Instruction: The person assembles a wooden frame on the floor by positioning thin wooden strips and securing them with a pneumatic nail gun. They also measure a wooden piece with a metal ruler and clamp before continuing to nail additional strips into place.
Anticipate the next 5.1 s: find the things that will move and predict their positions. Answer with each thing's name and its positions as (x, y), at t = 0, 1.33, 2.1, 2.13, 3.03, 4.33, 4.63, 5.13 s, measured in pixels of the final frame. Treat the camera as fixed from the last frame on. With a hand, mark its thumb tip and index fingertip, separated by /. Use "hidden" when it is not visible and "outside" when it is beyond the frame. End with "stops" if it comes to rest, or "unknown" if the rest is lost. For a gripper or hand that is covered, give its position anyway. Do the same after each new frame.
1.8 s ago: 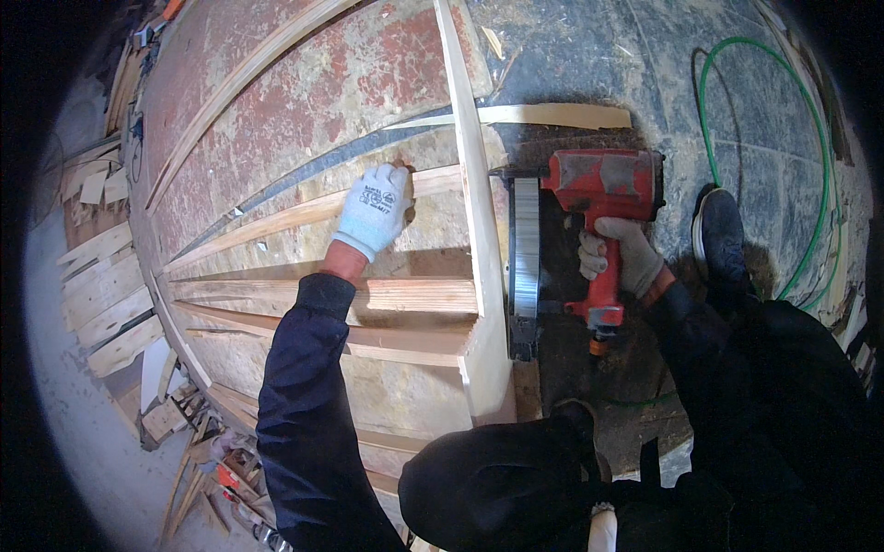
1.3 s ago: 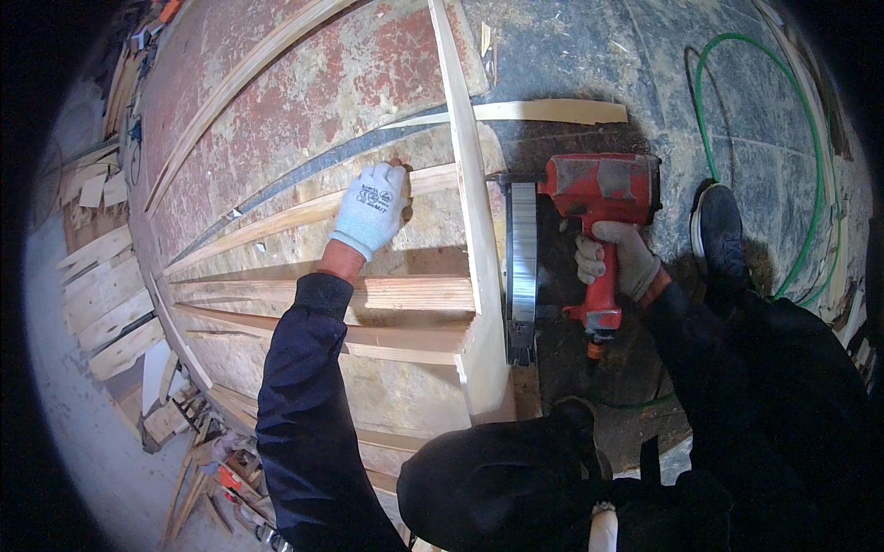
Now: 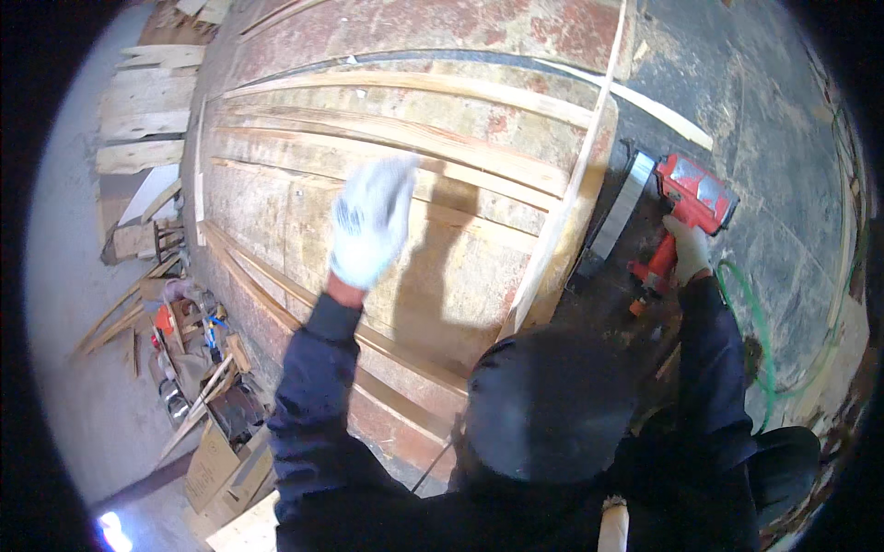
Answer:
red pneumatic nail gun: (684, 210) (695, 227) (693, 258) (696, 257) (701, 260) (644, 286) (633, 286) (633, 291)
green air hose: (762, 331) (823, 286) (782, 277) (783, 276) (782, 286) (772, 317) stops
thin wooden strip: (320, 182) (362, 192) (340, 188) (340, 187) (374, 181) (366, 178) stops
left hand: (404, 184)/(414, 163) (460, 231)/(461, 204) (491, 203)/(481, 211) (493, 202)/(483, 209) (503, 194)/(498, 196) (499, 188)/(489, 196) stops
right hand: (669, 217)/(667, 217) (686, 233)/(686, 246) (683, 267)/(683, 272) (685, 267)/(684, 273) (688, 271)/(683, 276) (638, 313)/(626, 319) (623, 312)/(608, 309) (618, 313)/(607, 310)

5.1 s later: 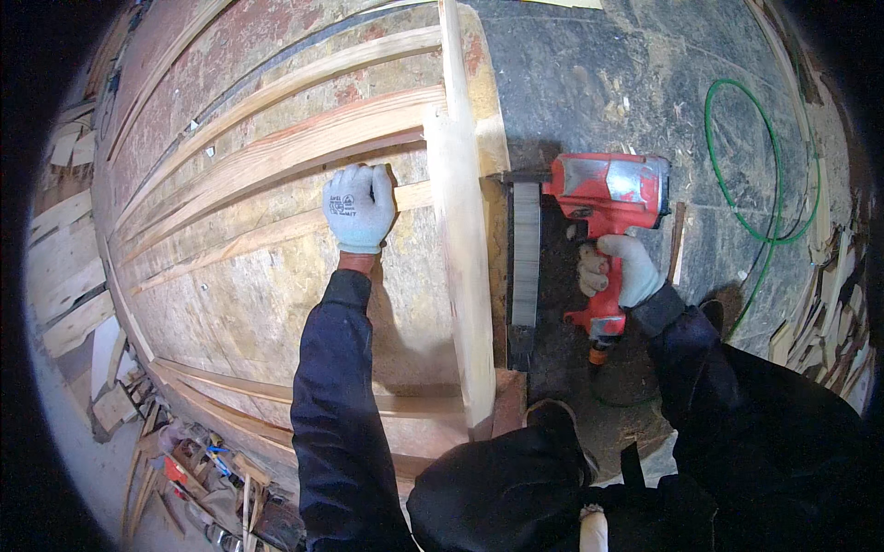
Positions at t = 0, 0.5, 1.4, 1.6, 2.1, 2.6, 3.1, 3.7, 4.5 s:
red pneumatic nail gun: (605, 206) (599, 208) (599, 205) (597, 203) (605, 184) (741, 136) (799, 337) (827, 361) hidden
green air hose: (773, 149) (773, 149) (773, 149) (773, 149) (803, 153) hidden (829, 139) (836, 168) outside
thin wooden strip: (249, 241) (249, 240) (248, 242) (249, 243) (236, 229) stops
left hand: (382, 168)/(377, 185) (380, 168)/(375, 185) (378, 168)/(374, 185) (378, 169)/(373, 186) (370, 181)/(365, 185) (472, 346)/(452, 361) (477, 398)/(459, 385) outside outside
right hand: (602, 241)/(585, 245) (599, 245)/(597, 258) (599, 243)/(599, 257) (602, 239)/(592, 247) (612, 223)/(612, 236) (757, 200)/(746, 169) (799, 385)/(802, 367) (831, 410)/(838, 405) unknown

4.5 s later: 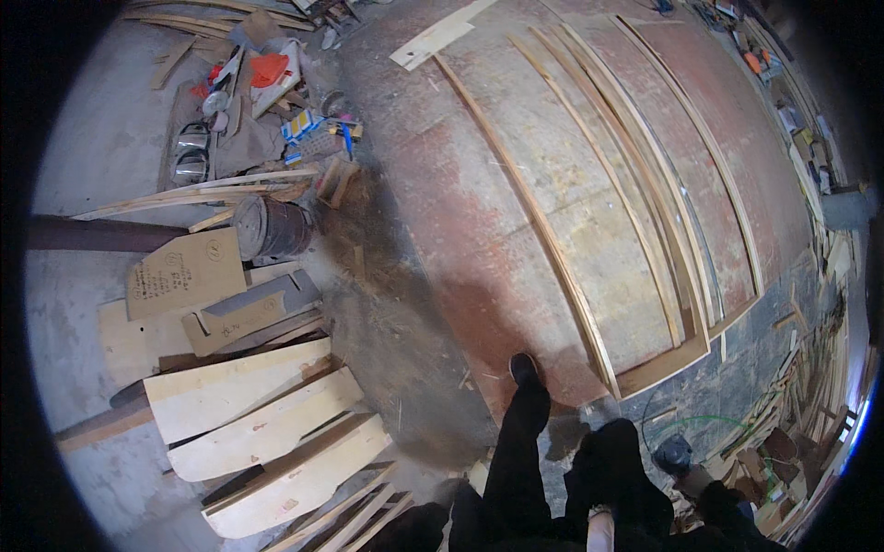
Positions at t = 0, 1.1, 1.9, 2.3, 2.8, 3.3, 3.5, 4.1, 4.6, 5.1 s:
red pneumatic nail gun: (673, 457) (553, 184) (460, 37) outside outside outside outside outside outside outside
green air hose: (704, 420) hidden hidden hidden outside outside outside outside outside outside
left hand: (460, 481)/(463, 481) (343, 225)/(347, 233) (307, 62)/(309, 68) (313, 17)/(313, 25) outside outside outside outside outside outside
right hand: (669, 490)/(679, 481) (535, 168)/(554, 176) (438, 27)/(448, 29) outside outside outside outside outside outside outside

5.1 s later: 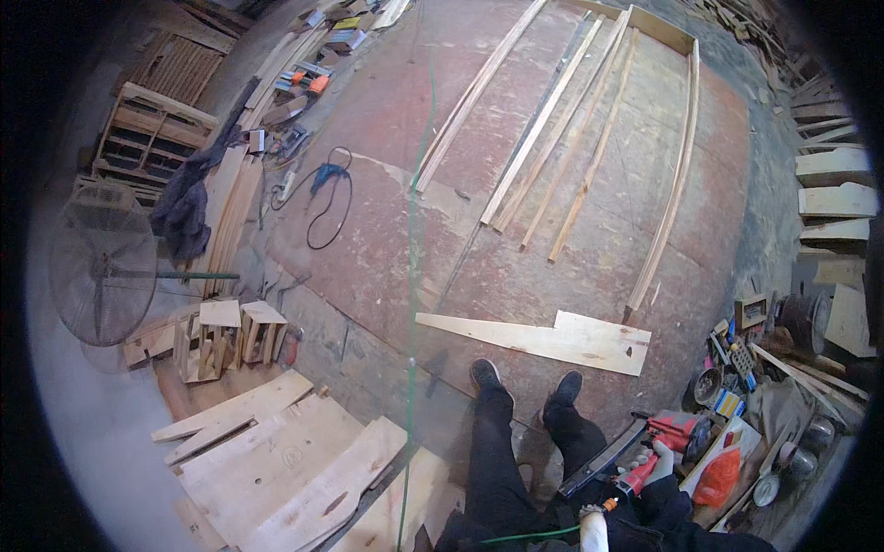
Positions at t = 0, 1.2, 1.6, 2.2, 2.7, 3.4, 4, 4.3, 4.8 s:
red pneumatic nail gun: (655, 442) (565, 440) (559, 438) (557, 447) (570, 373) (560, 322) (560, 322) (560, 322) hidden
green air hose: (412, 331) (350, 303) (368, 302) (380, 291) (504, 278) (528, 266) (816, 186) stops
left hand: (357, 488)/(357, 493) (335, 499)/(333, 505) (332, 485)/(330, 489) (332, 462)/(333, 465) (450, 375)/(465, 375) (448, 373)/(460, 376) (462, 372)/(469, 384) (530, 361)/(519, 367) (653, 164)/(654, 176)
right hand: (660, 440)/(654, 453) (562, 441)/(558, 450) (555, 439)/(550, 450) (551, 446)/(546, 455) (564, 367)/(555, 365) (688, 415)/(678, 411) unknown

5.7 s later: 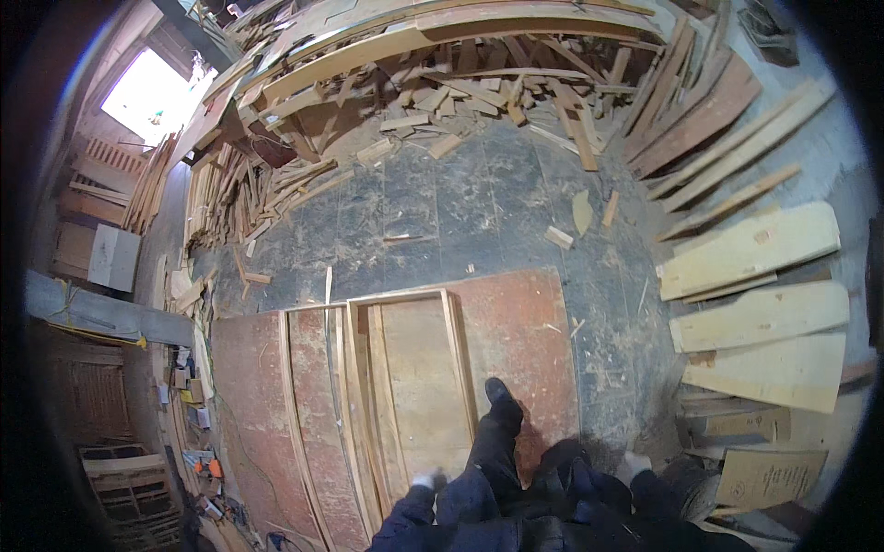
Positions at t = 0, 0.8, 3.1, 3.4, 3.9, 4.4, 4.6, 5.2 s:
left hand: (443, 468)/(446, 469) (424, 212)/(430, 221) outside stops
right hand: (618, 461)/(623, 461) (547, 106)/(550, 110) outside stops

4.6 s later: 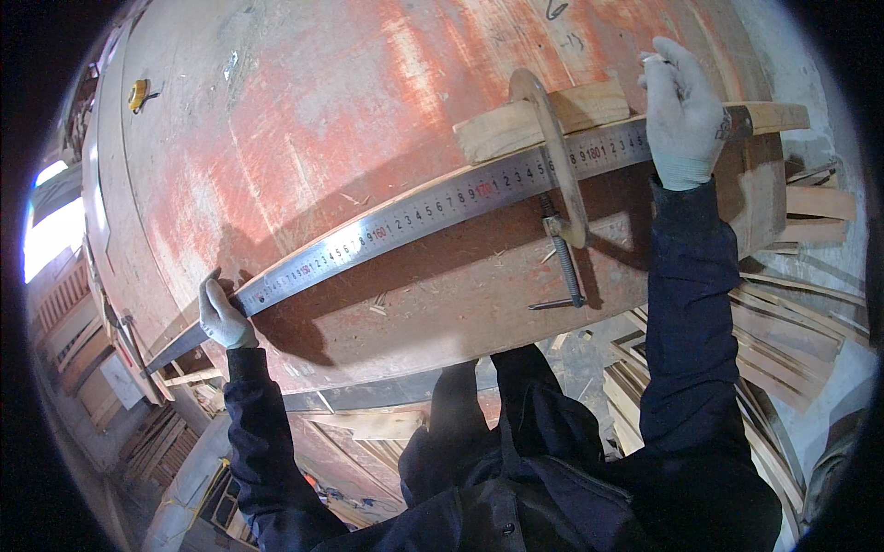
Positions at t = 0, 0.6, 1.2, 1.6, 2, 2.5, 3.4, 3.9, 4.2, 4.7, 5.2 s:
left hand: (208, 283)/(219, 269) (208, 280)/(220, 268) (213, 275)/(222, 263) (215, 273)/(223, 263) (215, 274)/(223, 264) (215, 274)/(223, 263) (214, 275)/(222, 264) (215, 275)/(224, 263) (222, 273)/(232, 261) (240, 250)/(250, 243) (238, 254)/(246, 244)
right hand: (651, 60)/(652, 43) (646, 58)/(646, 41) (630, 53)/(633, 42) (627, 53)/(632, 41) (628, 55)/(632, 43) (632, 53)/(633, 42) (629, 55)/(636, 43) (634, 56)/(640, 46) (638, 60)/(644, 49) (633, 60)/(638, 49) (628, 58)/(629, 50)

